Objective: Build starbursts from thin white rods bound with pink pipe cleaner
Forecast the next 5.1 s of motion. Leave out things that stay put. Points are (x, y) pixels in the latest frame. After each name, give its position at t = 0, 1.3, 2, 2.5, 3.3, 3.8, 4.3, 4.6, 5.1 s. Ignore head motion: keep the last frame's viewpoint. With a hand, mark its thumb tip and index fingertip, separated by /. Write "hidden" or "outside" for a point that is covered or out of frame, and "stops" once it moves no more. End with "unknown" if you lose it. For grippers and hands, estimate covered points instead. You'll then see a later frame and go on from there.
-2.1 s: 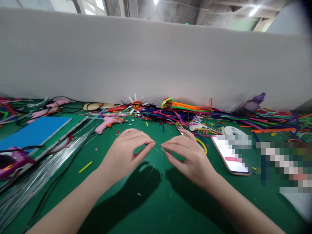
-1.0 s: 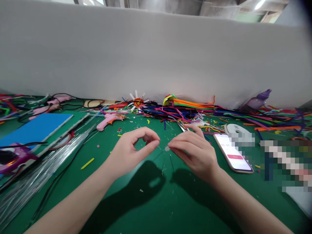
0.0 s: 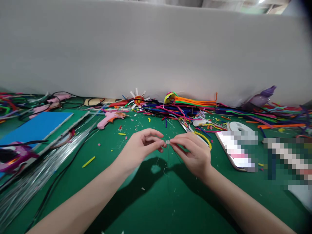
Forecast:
thin rod starburst with small white hub: (167, 142) (169, 143) (169, 144) (170, 145) (170, 151) (170, 151) (167, 155) (166, 155) (155, 155)
left hand: (166, 141)/(163, 138) (166, 143)/(164, 139) (166, 144)/(162, 138) (168, 145)/(164, 143) (169, 151)/(164, 147) (165, 144)/(164, 147) (167, 149)/(167, 158) (166, 149)/(166, 157) (162, 140)/(155, 157)
right hand: (174, 145)/(170, 143) (177, 148)/(173, 147) (179, 149)/(174, 146) (177, 151)/(175, 148) (181, 156)/(177, 155) (178, 154)/(177, 154) (174, 156)/(173, 156) (176, 156)/(173, 159) (175, 152)/(171, 150)

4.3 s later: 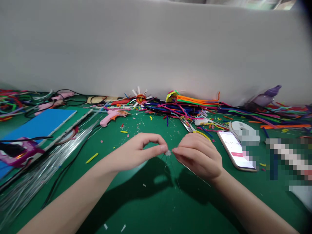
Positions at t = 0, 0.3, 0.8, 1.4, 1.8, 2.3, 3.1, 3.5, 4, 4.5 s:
thin rod starburst with small white hub: (168, 153) (168, 153) (157, 152) (159, 155) (163, 157) (164, 157) (166, 154) (169, 148) (174, 136) (174, 136)
left hand: (168, 147)/(168, 155) (168, 146)/(168, 154) (164, 138)/(157, 154) (166, 144)/(159, 155) (167, 153)/(160, 156) (166, 155)/(160, 157) (166, 146)/(165, 157) (166, 145)/(169, 148) (170, 144)/(173, 138) (169, 147)/(173, 137)
right hand: (176, 154)/(174, 154) (177, 154)/(175, 156) (177, 150)/(172, 148) (171, 155)/(167, 153) (171, 156)/(169, 155) (171, 155)/(169, 155) (172, 151)/(169, 151) (180, 141)/(176, 137) (178, 140)/(175, 135) (177, 140)/(175, 136)

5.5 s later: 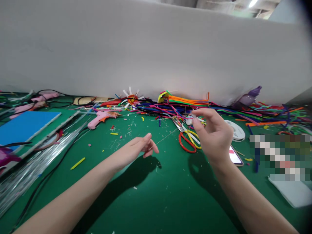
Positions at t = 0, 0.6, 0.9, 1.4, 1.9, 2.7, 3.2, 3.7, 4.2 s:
thin rod starburst with small white hub: (192, 117) (176, 126) (172, 130) (176, 127) (174, 128) (176, 126) (179, 125) (173, 130) (162, 140)
left hand: (152, 135)/(157, 152) (163, 152)/(165, 147) (158, 150)/(159, 150) (149, 137)/(157, 142) (158, 142)/(157, 149) (140, 132)/(142, 136) (131, 129)/(131, 132) (146, 135)/(149, 125) (154, 145)/(153, 146)
right hand: (194, 120)/(193, 114) (178, 131)/(176, 125) (174, 135)/(171, 129) (178, 131)/(176, 126) (177, 133)/(174, 127) (180, 130)/(177, 125) (182, 128)/(180, 123) (176, 134)/(173, 130) (166, 143)/(162, 140)

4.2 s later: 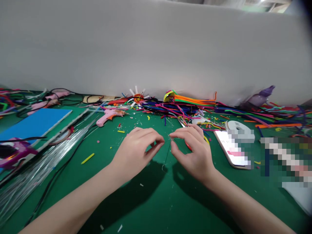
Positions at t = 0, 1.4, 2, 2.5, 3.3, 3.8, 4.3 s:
thin rod starburst with small white hub: (171, 138) (176, 135) (179, 131) (174, 137) (172, 137) (174, 136) (174, 135)
left hand: (162, 143)/(162, 145) (160, 136)/(161, 140) (152, 131)/(152, 126) (166, 144)/(164, 147) (161, 133)/(161, 138) (114, 101)/(119, 113) (157, 141)/(163, 139)
right hand: (174, 142)/(171, 139) (178, 137)/(175, 134) (183, 133)/(180, 130) (177, 139)/(173, 137) (176, 139)/(172, 138) (177, 138)/(174, 136) (177, 138)/(175, 135)

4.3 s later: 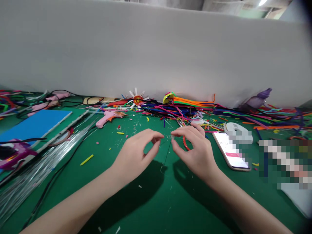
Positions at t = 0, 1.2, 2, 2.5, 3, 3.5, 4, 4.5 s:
thin rod starburst with small white hub: (172, 136) (159, 133) (154, 126) (142, 120) (144, 117) (161, 125) (165, 129) (166, 128)
scissors with red and yellow handles: (188, 134) (188, 134) (187, 133) (192, 128) (198, 119) (181, 131) (182, 135) (184, 135)
left hand: (155, 143)/(161, 140) (160, 138)/(164, 133) (161, 141)/(159, 126) (151, 130)/(148, 122) (151, 132)/(150, 121) (161, 148)/(165, 133) (163, 157)/(168, 142) (153, 147)/(173, 135)
right hand: (175, 139)/(172, 137) (185, 130)/(182, 125) (194, 143)/(196, 136) (191, 136)/(194, 131) (189, 127)/(196, 123) (179, 140)/(187, 127) (183, 143)/(190, 129) (185, 143)/(191, 130)

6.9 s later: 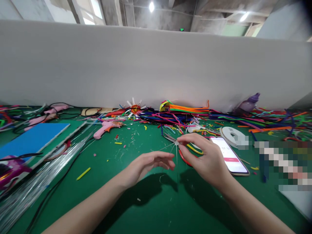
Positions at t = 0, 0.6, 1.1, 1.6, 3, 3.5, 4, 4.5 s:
thin rod starburst with small white hub: (176, 143) (168, 154) (165, 159) (157, 148) (153, 146) stops
scissors with red and yellow handles: (183, 146) (183, 146) (183, 146) (183, 146) (173, 149) stops
left hand: (158, 158)/(174, 155) (160, 160)/(165, 162) (160, 157)/(163, 160) (153, 146)/(154, 148) (149, 142)/(147, 145) stops
right hand: (183, 146)/(178, 142) (173, 155)/(169, 150) (168, 161)/(163, 156) (182, 145)/(180, 141) (170, 161)/(180, 143) (171, 161)/(181, 147) (172, 159)/(182, 150) (171, 160)/(182, 150)

